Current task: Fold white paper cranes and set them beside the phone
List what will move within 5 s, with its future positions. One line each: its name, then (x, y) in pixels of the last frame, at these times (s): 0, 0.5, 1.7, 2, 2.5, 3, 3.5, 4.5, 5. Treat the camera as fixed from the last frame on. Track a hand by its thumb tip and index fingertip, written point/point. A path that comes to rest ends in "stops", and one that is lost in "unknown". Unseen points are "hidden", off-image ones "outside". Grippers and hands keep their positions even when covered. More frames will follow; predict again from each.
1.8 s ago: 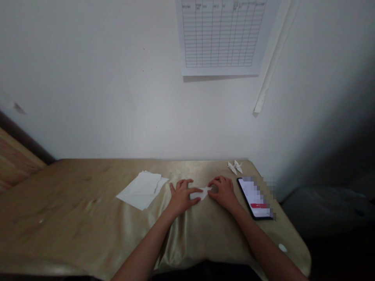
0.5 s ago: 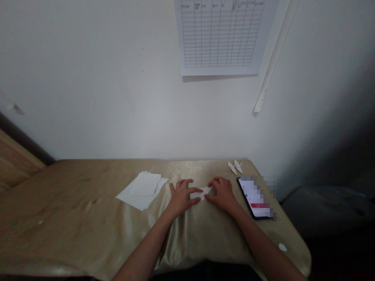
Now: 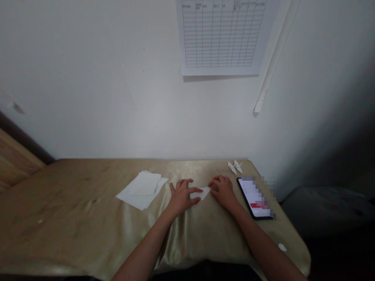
small folded white paper: (201, 193) (201, 193) (202, 190) (203, 190) (202, 190) (197, 189) (193, 185) (201, 186) (200, 185)
left hand: (199, 200)/(202, 192) (202, 202)/(203, 192) (197, 192)/(199, 181) (198, 196)/(204, 188) (202, 200)/(203, 189) (202, 198)/(198, 184) (199, 192)/(189, 181) (198, 195)/(199, 184) (198, 196)/(198, 185)
right hand: (213, 189)/(209, 186) (215, 188)/(209, 186) (213, 186)/(212, 186) (211, 190)/(209, 185) (210, 190)/(207, 184) (211, 188)/(209, 181) (211, 187)/(209, 183) (207, 195)/(205, 189) (207, 194)/(205, 193)

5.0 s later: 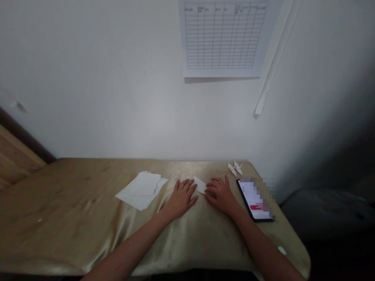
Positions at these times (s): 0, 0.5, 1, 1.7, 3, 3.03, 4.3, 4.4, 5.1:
left hand: (197, 197)/(198, 186) (200, 194)/(202, 193) (202, 196)/(202, 195) (202, 196)/(202, 195) (202, 196)/(202, 190) stops
right hand: (207, 195)/(205, 194) (210, 188)/(209, 190) (209, 187)/(207, 189) (210, 188)/(210, 189) (209, 186)/(210, 188) stops

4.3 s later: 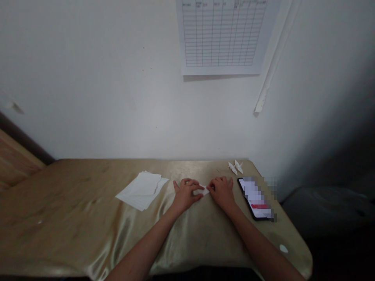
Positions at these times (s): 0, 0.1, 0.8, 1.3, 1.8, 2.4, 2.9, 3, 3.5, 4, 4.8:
right hand: (209, 186)/(210, 188) (209, 186)/(209, 187) (208, 186)/(208, 186) (205, 191)/(209, 185) (212, 187)/(212, 183) (217, 183)/(213, 182) (214, 184)/(214, 183) (214, 185)/(214, 183) (209, 191)/(213, 182) (205, 194)/(213, 185) (212, 188)/(213, 185)

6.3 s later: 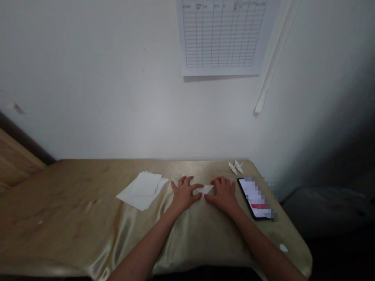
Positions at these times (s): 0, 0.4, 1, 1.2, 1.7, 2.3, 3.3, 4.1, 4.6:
left hand: (201, 195)/(203, 186) (200, 195)/(202, 186) (200, 194)/(201, 185) (199, 192)/(197, 178) (200, 191)/(203, 186) (200, 193)/(201, 187) (204, 192)/(202, 182) (198, 193)/(203, 183) (197, 195)/(203, 189)
right hand: (206, 195)/(212, 184) (205, 196)/(210, 184) (209, 189)/(206, 186) (211, 186)/(209, 185) (208, 187)/(206, 188) (205, 191)/(203, 184) (207, 189)/(204, 184) (211, 188)/(205, 184) (213, 190)/(203, 187)

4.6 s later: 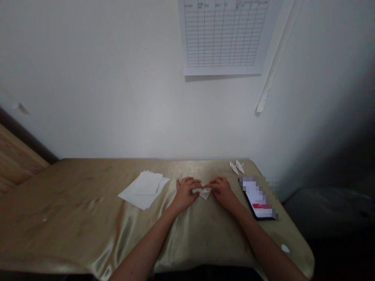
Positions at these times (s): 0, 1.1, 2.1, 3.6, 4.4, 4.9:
left hand: (198, 194)/(204, 188) (203, 197)/(204, 186) (200, 198)/(198, 196) (202, 195)/(202, 187) (202, 197)/(200, 193) (201, 197)/(198, 196)
right hand: (214, 190)/(204, 187) (210, 193)/(206, 188) (208, 192)/(204, 186) (210, 192)/(211, 190) (209, 192)/(208, 188) (210, 192)/(213, 192)

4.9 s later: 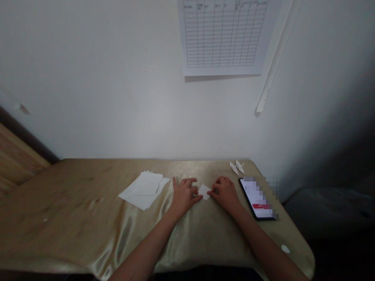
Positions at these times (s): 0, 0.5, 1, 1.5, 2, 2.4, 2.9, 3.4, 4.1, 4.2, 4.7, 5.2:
small folded white paper: (204, 191) (205, 192) (205, 192) (205, 192) (204, 193) (206, 189) (209, 184) (205, 187) (205, 191) stops
left hand: (201, 198)/(198, 197) (202, 196)/(204, 186) (201, 196)/(199, 196) (200, 192)/(202, 182) (200, 194)/(201, 186) (200, 193)/(199, 182) (198, 193)/(199, 183) (199, 192)/(200, 185) (201, 194)/(202, 186) stops
right hand: (210, 192)/(213, 193) (209, 192)/(205, 186) (210, 192)/(212, 192) (209, 193)/(209, 188) (209, 192)/(208, 188) (212, 187)/(211, 186) (213, 184)/(213, 185) (208, 190)/(207, 190) (210, 189)/(207, 189) stops

